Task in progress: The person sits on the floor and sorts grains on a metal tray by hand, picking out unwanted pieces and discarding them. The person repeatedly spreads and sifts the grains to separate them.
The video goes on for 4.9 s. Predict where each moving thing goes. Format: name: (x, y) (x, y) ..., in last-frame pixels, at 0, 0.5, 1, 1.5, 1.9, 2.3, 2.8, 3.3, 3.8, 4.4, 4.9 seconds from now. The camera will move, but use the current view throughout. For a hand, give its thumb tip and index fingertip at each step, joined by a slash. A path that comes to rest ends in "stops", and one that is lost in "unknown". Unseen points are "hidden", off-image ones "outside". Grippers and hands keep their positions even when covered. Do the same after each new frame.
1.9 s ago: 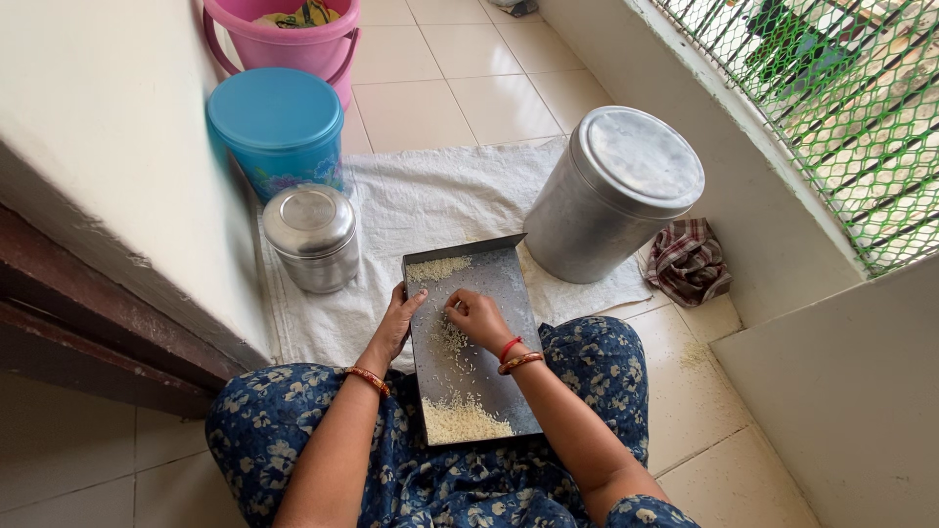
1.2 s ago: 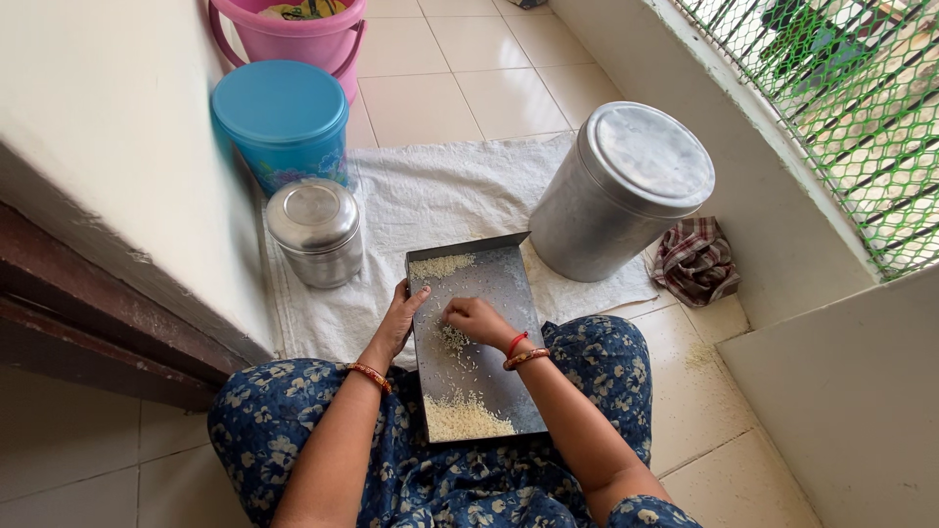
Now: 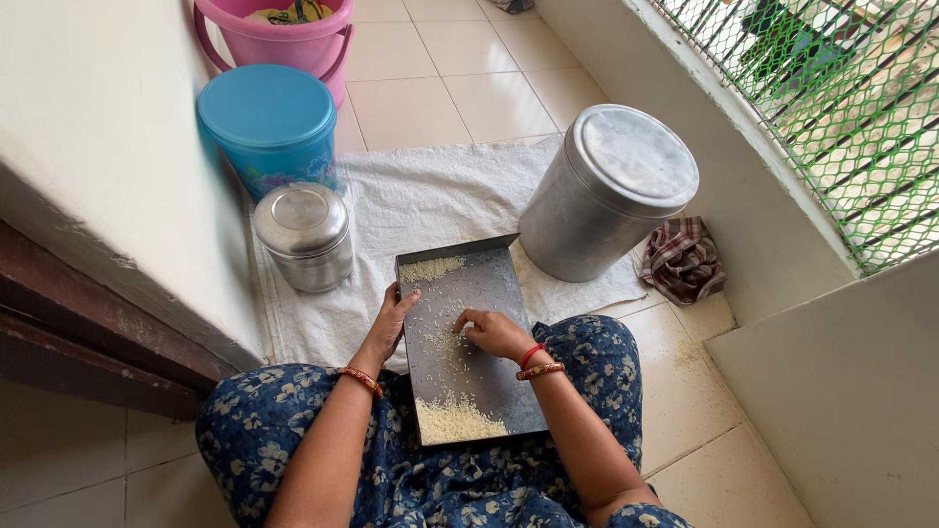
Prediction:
right hand: (469, 329)/(458, 327) (478, 324)/(478, 319) (476, 328)/(472, 322) (472, 325)/(466, 312) (468, 316)/(470, 312) (471, 326)/(473, 323) (458, 334)/(458, 329) (450, 333)/(450, 330) (449, 329)/(447, 324) (446, 330)/(450, 327) (454, 326)/(451, 326)

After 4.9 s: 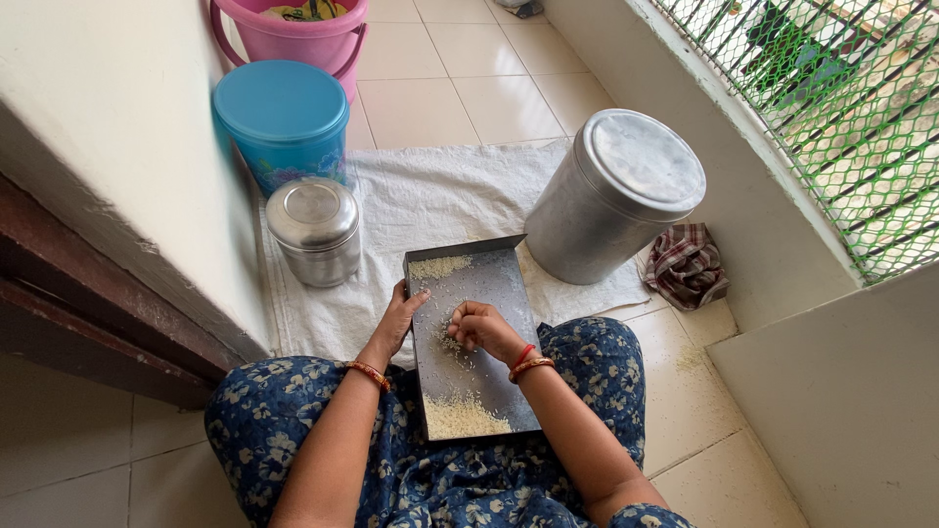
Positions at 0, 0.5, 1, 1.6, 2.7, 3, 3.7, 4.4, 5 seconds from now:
right hand: (460, 322)/(457, 322) (457, 329)/(455, 320) (456, 326)/(457, 319) (452, 326)/(455, 323) (448, 326)/(449, 326) (436, 330)/(440, 325) (443, 327)/(443, 322) (439, 338)/(447, 338) (429, 331)/(435, 336)

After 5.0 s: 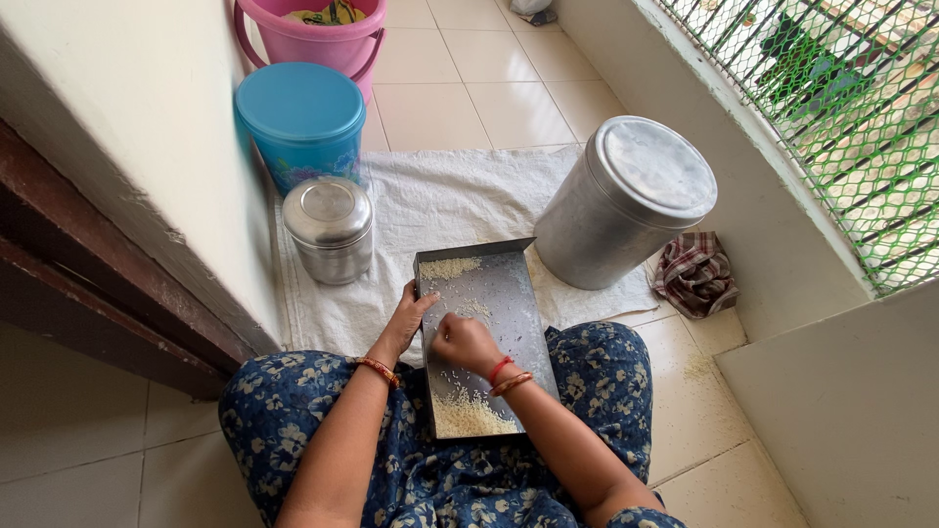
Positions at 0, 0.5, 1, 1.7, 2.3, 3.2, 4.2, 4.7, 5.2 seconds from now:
right hand: (440, 330)/(446, 336) (465, 330)/(457, 332) (450, 340)/(455, 338) (453, 331)/(455, 333) (474, 326)/(472, 326) (463, 322)/(467, 320) (472, 319)/(474, 313) (471, 330)/(473, 327) (472, 321)/(477, 321)

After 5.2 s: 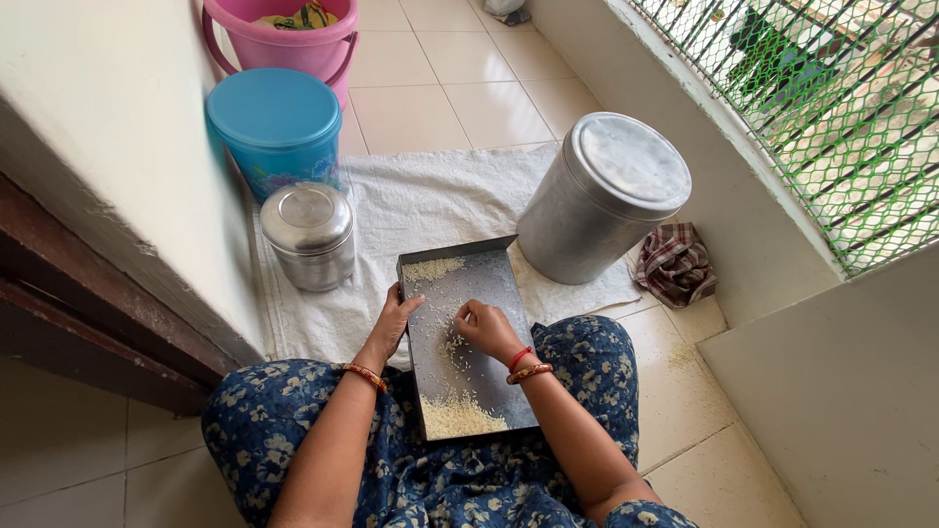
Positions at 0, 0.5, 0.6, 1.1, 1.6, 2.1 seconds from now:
left hand: (422, 297)/(410, 280) (422, 297)/(411, 281) (422, 297)/(412, 281) (423, 299)/(412, 278) (425, 318)/(410, 308) (417, 302)/(411, 296)
right hand: (456, 323)/(461, 323) (453, 332)/(456, 330) (453, 330)/(456, 329) (480, 316)/(475, 318) (479, 327)/(477, 319) (463, 334)/(457, 331)

